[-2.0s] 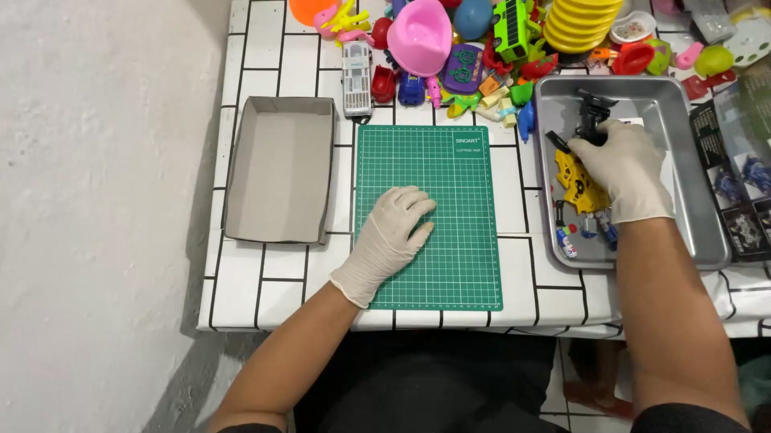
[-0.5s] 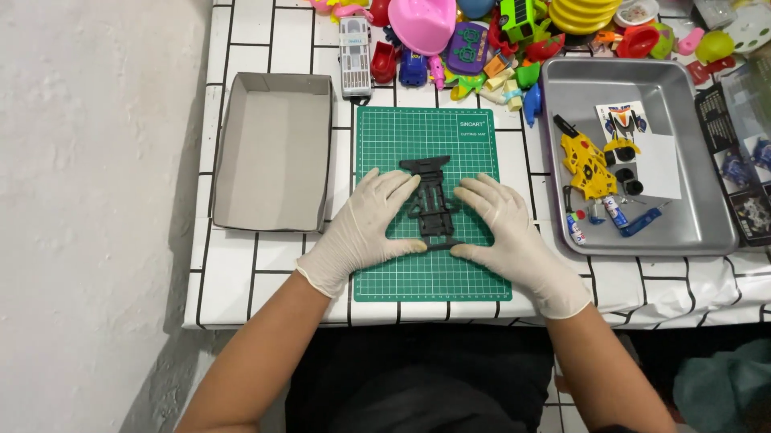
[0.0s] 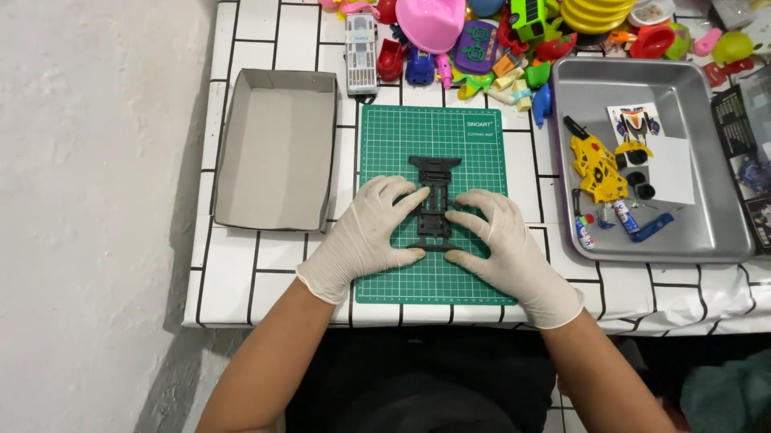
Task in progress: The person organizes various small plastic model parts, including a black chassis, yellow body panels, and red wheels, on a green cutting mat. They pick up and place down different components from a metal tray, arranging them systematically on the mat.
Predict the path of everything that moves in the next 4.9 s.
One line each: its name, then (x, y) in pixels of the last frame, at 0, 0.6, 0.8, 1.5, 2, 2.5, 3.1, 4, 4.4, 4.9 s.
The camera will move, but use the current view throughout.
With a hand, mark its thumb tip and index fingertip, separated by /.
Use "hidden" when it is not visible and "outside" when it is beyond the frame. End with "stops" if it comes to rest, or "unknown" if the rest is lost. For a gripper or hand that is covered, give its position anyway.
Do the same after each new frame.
left hand: (426, 257)/(431, 190) (420, 256)/(432, 194) (420, 256)/(431, 195) (419, 254)/(430, 196) (421, 257)/(431, 194) (421, 255)/(431, 196) (419, 254)/(430, 195) (418, 254)/(429, 196) (434, 268)/(430, 174) (443, 252)/(432, 172)
right hand: (441, 259)/(444, 215) (445, 254)/(443, 214) (446, 255)/(445, 215) (445, 254)/(442, 215) (445, 255)/(443, 215) (444, 255)/(443, 214) (445, 255)/(444, 215) (443, 254)/(442, 214) (442, 256)/(451, 201) (449, 253)/(462, 193)

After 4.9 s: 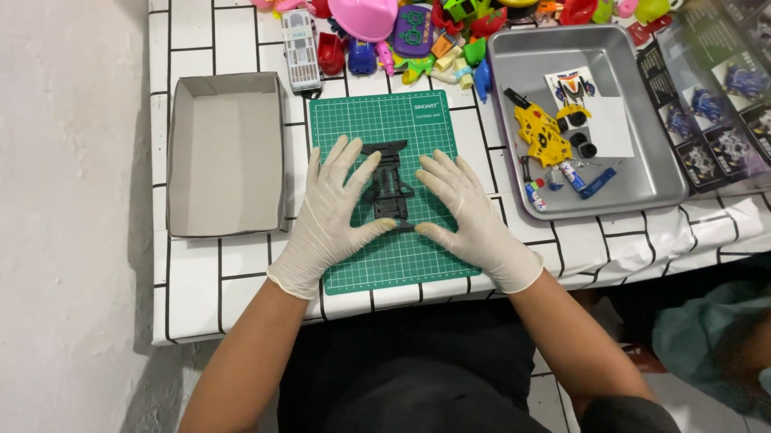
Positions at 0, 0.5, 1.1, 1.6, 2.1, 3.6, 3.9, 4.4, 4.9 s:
yellow model car body shell: (542, 135) (540, 132) (546, 123) (555, 116) (519, 132) (429, 178) stops
left hand: (401, 228)/(381, 152) (376, 191)/(365, 166) (375, 193)/(368, 176) (371, 194)/(365, 177) (388, 208)/(379, 169) (394, 237)/(394, 174) stops
right hand: (408, 230)/(413, 170) (550, 157)/(565, 128) (552, 161)/(567, 115) (563, 145)/(563, 102) (520, 169)/(542, 134) (434, 217)/(417, 171) stops

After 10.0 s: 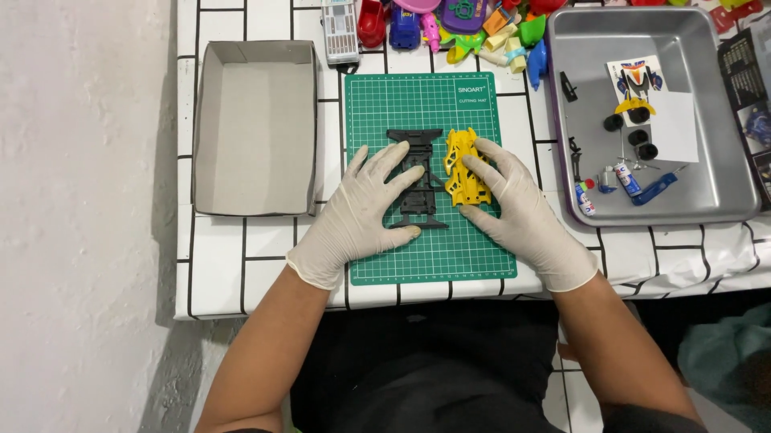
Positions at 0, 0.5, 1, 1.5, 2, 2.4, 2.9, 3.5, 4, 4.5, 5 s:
left hand: (418, 235)/(426, 167) (423, 237)/(427, 165) (418, 199)/(403, 157) (389, 172)/(376, 192) (391, 166)/(392, 175) (391, 166)/(390, 172) (398, 169)/(399, 163) (529, 147)/(527, 138) (566, 153)/(557, 149) (575, 141)/(555, 135) (571, 152)/(557, 139)
right hand: (464, 210)/(462, 158) (465, 212)/(464, 156) (496, 223)/(507, 232) (490, 230)/(509, 242) (570, 198)/(567, 195) (572, 137)/(563, 130) (569, 140)/(565, 133) (554, 122)/(547, 116) (584, 124)/(576, 122) (622, 184)/(622, 190) (594, 187)/(585, 186)

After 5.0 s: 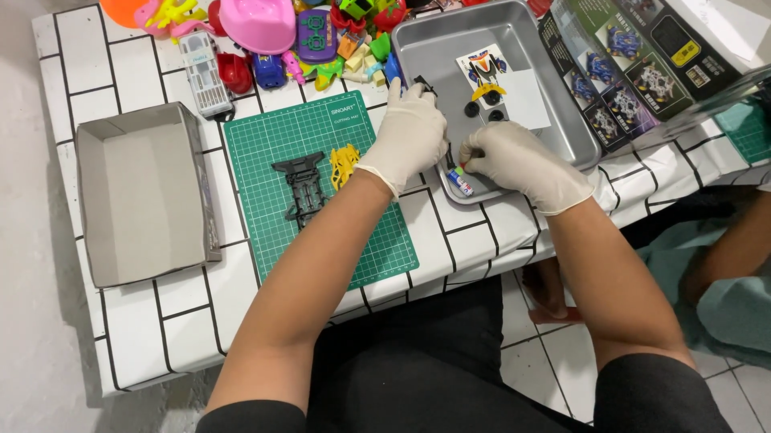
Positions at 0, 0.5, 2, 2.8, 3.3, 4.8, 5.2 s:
small red wheel: (465, 166) (462, 162) (370, 165) (258, 189) stops
left hand: (447, 141)/(436, 132) (435, 134)/(434, 130) (264, 177)/(257, 182) (240, 189)/(243, 182) (247, 224)/(244, 206) (265, 224)/(257, 191) (219, 223)/(206, 198)
right hand: (471, 167)/(466, 168) (468, 166)/(462, 166) (370, 172)/(364, 158) (272, 190)/(268, 194) (268, 187)/(266, 188) (275, 190)/(266, 189) (259, 199)/(253, 200)

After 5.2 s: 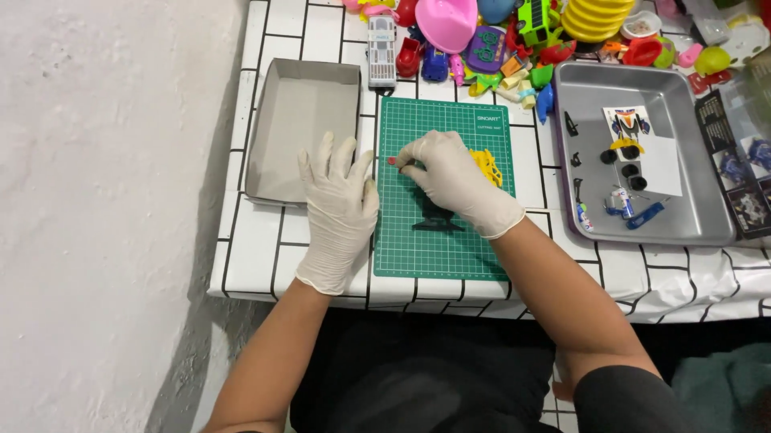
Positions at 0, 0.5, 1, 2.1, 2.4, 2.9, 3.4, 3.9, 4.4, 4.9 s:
black model car chassis: (434, 207) (434, 207) (434, 207) (434, 207) (434, 207) (434, 207) (434, 207) (434, 207) (441, 179) (441, 178)
left hand: (369, 179)/(369, 153) (368, 180)/(371, 160) (368, 180)/(372, 161) (420, 216)/(401, 176) (434, 213)/(402, 175) (437, 208)/(406, 169) (441, 208)/(412, 165) (457, 234)/(435, 166) (435, 226)/(437, 178) (441, 211)/(409, 153)
right hand: (404, 171)/(398, 170) (388, 171)/(389, 168) (406, 171)/(405, 170) (509, 183)/(507, 182) (516, 184)/(515, 185) (486, 199)/(490, 199) (487, 198)/(490, 200) (467, 221)/(473, 200) (462, 225)/(460, 216) (458, 233)/(460, 212)

